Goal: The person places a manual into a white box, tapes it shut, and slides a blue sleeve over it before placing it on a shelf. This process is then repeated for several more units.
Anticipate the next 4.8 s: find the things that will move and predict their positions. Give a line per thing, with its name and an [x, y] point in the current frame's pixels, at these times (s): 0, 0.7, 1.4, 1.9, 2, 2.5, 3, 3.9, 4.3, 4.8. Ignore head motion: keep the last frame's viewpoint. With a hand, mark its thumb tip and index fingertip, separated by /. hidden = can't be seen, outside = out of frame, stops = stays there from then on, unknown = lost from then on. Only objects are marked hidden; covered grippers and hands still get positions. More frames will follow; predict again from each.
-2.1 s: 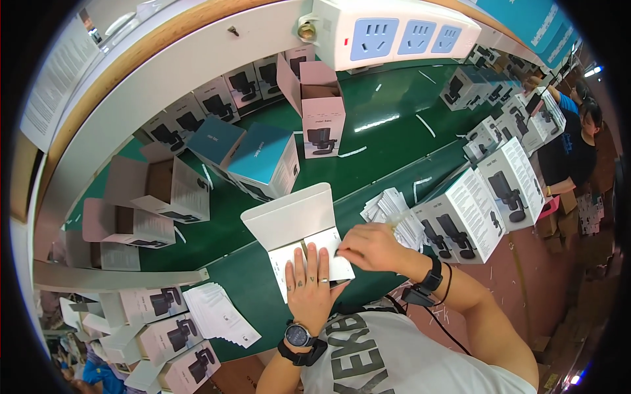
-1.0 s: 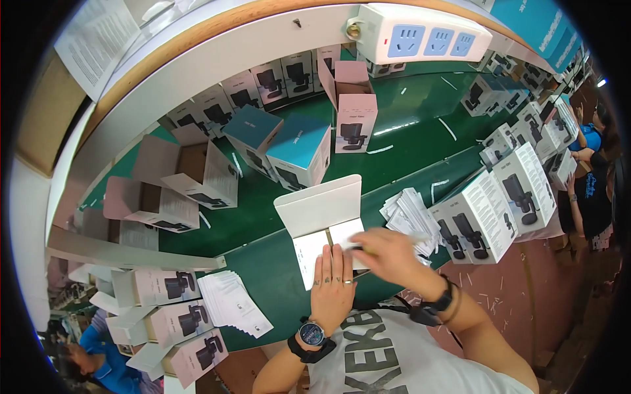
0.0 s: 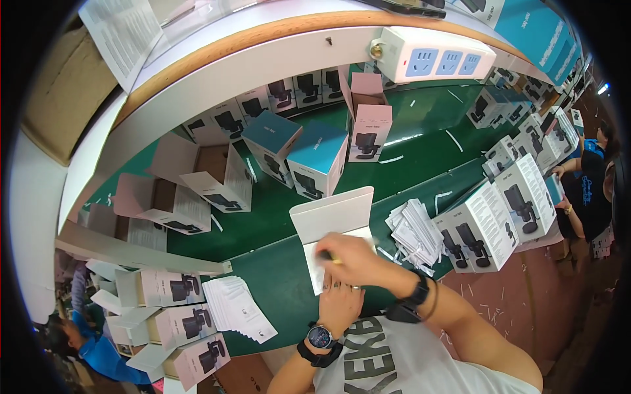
white product box with teal lid: [335, 241] [351, 259] [346, 260] [349, 255] [354, 250] [367, 242] [394, 141] [403, 134] stops
white product box with teal lid: [369, 123] [369, 123] [369, 123] [369, 123] [369, 123] [393, 132] [498, 122] [350, 255] [359, 248] [351, 257]
small yellow-handled blade tool: [330, 258] [409, 262] [401, 278] [391, 281] [395, 275] [411, 121] [520, 114] [354, 318] [417, 281] [400, 291]
white paper manual: hidden hidden hidden hidden hidden hidden hidden hidden [231, 303] [215, 308]
left hand: [361, 291]/[355, 267] [332, 293]/[322, 274] [332, 302]/[331, 286] [353, 284]/[349, 246] [354, 286]/[351, 245] [369, 276]/[362, 232] [405, 145]/[382, 120] [351, 302]/[340, 280] [275, 299]/[256, 297] [227, 321]/[213, 314]
right hand: [328, 257]/[329, 247] [386, 275]/[378, 255] [379, 282]/[374, 268] [380, 279]/[374, 270] [382, 272]/[379, 266] [406, 117]/[410, 108] [504, 100]/[508, 100] [347, 316]/[349, 311] [398, 300]/[398, 288] [380, 266]/[384, 247]

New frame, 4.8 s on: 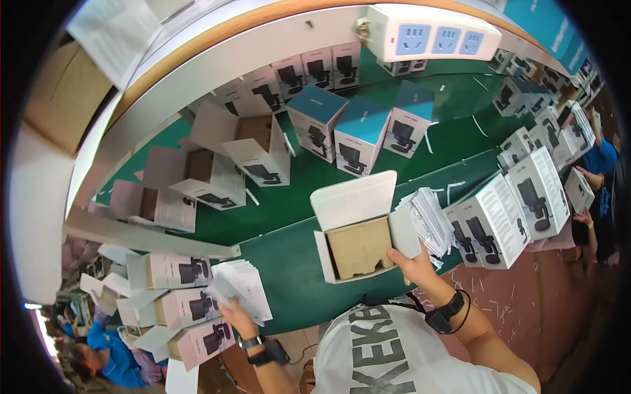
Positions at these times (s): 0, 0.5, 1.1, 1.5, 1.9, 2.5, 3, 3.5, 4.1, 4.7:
white product box with teal lid: [359, 241] [352, 248] [352, 248] [352, 248] [352, 244] [339, 245] [336, 247] [332, 246] [327, 248] [324, 251]
small yellow-handled blade tool: [406, 279] [433, 257] [436, 333] [431, 324] [423, 250] [424, 219] [420, 224] [368, 233] [421, 276] [409, 293]
white paper manual: [225, 289] [316, 289] hidden hidden hidden hidden hidden hidden hidden hidden
left hand: [235, 301]/[223, 294] [336, 285]/[315, 246] [330, 294]/[294, 256] [327, 297]/[308, 266] [353, 292]/[343, 260] [351, 288]/[351, 255] [348, 290]/[347, 257] [348, 288]/[343, 258] [342, 289]/[334, 264] [333, 299]/[331, 272]
right hand: [388, 252]/[392, 233] [415, 263]/[415, 249] [507, 346]/[502, 351] [489, 354]/[486, 358] [401, 246]/[403, 241] [374, 227]/[376, 223] [371, 231]/[372, 228] [355, 239]/[365, 230] [415, 281]/[418, 272] [403, 304]/[403, 290]

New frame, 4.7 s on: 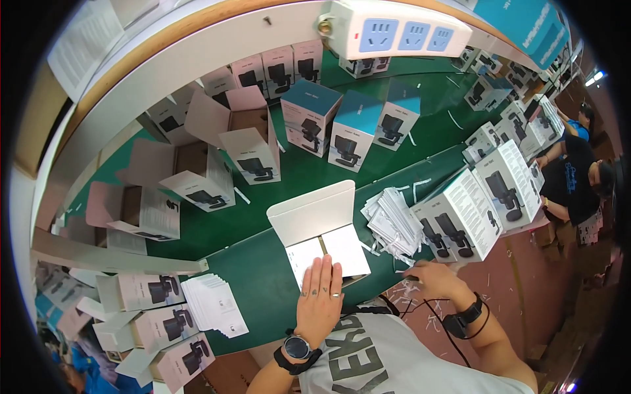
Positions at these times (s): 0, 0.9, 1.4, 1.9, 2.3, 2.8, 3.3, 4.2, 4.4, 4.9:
white product box with teal lid: [323, 246] [315, 239] [314, 247] [311, 269] [305, 263] [302, 268] [301, 271] [303, 270] [293, 263] [190, 226]
small yellow-handled blade tool: [411, 278] [297, 261] [394, 260] [372, 284] [360, 286] [359, 292] [353, 300] [342, 299] [339, 291] [318, 154]
left hand: [339, 295]/[337, 265] [336, 300]/[334, 276] [321, 292]/[335, 271] [297, 304]/[286, 276] [288, 301]/[286, 289] [287, 306]/[288, 299] [298, 309]/[298, 289] [312, 301]/[307, 263] [296, 291]/[284, 249] [197, 223]/[171, 205]
right hand: [408, 289]/[405, 275] [300, 268]/[296, 261] [393, 261]/[388, 235] [348, 297]/[345, 283] [343, 287]/[342, 274] [341, 286]/[343, 279] [342, 293]/[336, 286] [335, 296]/[321, 290] [330, 285]/[318, 280] [304, 155]/[301, 144]

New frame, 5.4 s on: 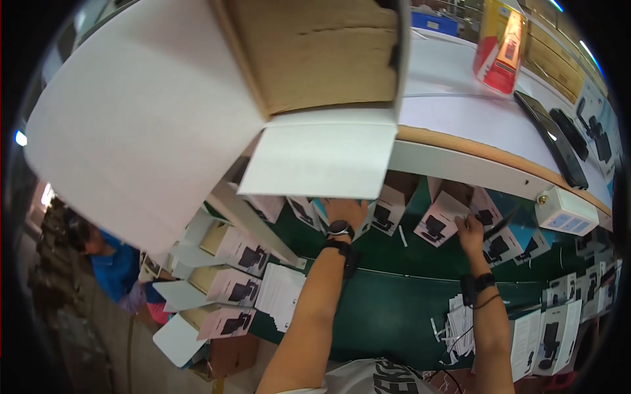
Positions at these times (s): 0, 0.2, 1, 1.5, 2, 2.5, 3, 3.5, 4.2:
white product box with teal lid: [345, 215] [347, 211] [367, 220] stops
white product box with teal lid: [442, 215] [435, 251] [415, 292] [398, 312] [398, 302] [400, 300] [393, 308] [398, 312] [391, 311]
small yellow-handled blade tool: [463, 250] [456, 254] [458, 310] hidden hidden hidden hidden [469, 321] [436, 349]
white paper manual: [283, 295] [283, 295] [273, 289] [367, 326] hidden hidden hidden hidden hidden
left hand: [374, 199]/[351, 182] [360, 199]/[339, 184] [281, 297]/[264, 289] [381, 349]/[376, 322] [371, 324]/[363, 302] [377, 322]/[369, 295] [395, 353]/[401, 320] stops
right hand: [458, 219]/[465, 227] [446, 249]/[453, 262] [443, 307]/[457, 296] [410, 335]/[420, 320] [403, 330]/[421, 315] [408, 321]/[422, 311] [404, 335]/[410, 327] [431, 312]/[434, 311] [421, 353]/[424, 347]

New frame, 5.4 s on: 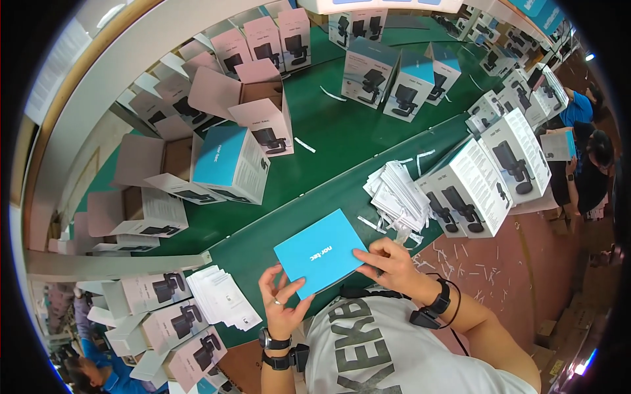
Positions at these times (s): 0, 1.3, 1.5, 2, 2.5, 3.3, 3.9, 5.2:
white product box with teal lid: [319, 253] [320, 248] [319, 248] [326, 223] [399, 99] stops
white product box with teal lid: [261, 114] [261, 114] [261, 114] [261, 114] [340, 75] [372, 219] [323, 236] [348, 211]
small yellow-handled blade tool: [381, 268] [376, 265] [374, 261] [399, 242] [414, 267] hidden hidden [376, 206]
white paper manual: [234, 300] [234, 300] [234, 300] [234, 300] [234, 300] [234, 300] [210, 294] hidden
left hand: [312, 296]/[300, 279] [327, 291]/[322, 248] [321, 287]/[318, 247] [315, 246]/[302, 212] [338, 92]/[325, 68] [318, 256]/[324, 242] [213, 299]/[197, 297] [358, 267]/[340, 231]
right hand: [360, 271]/[354, 253] [355, 270]/[348, 257] [357, 263]/[349, 254] [379, 247]/[375, 239] [406, 253]/[399, 251] [391, 229]/[400, 199] [356, 244]/[364, 216] [369, 213]/[371, 205]

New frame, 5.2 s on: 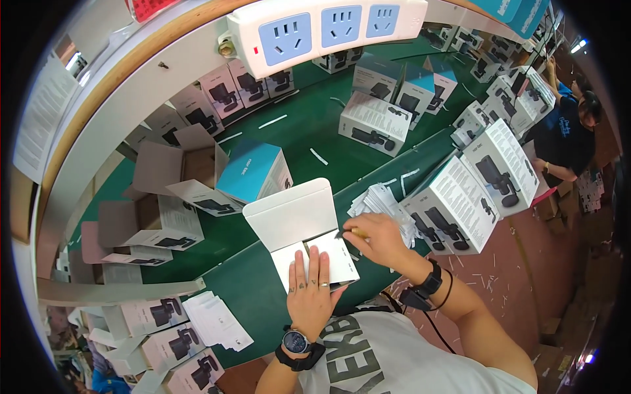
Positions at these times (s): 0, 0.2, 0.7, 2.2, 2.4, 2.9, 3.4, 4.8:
white product box with teal lid: [308, 248] [310, 248] [312, 249] [320, 269] [312, 264] [314, 262] [312, 262] [326, 167]
small yellow-handled blade tool: [355, 231] [356, 233] [363, 242] [384, 267] [372, 281] [371, 287] [363, 287] [419, 276]
right hand: [349, 239]/[350, 231] [347, 235]/[348, 229] [349, 247]/[349, 240] [364, 282]/[354, 265] [358, 285]/[347, 266] [362, 284]/[351, 269] [354, 285]/[347, 273] [407, 279]/[397, 274]

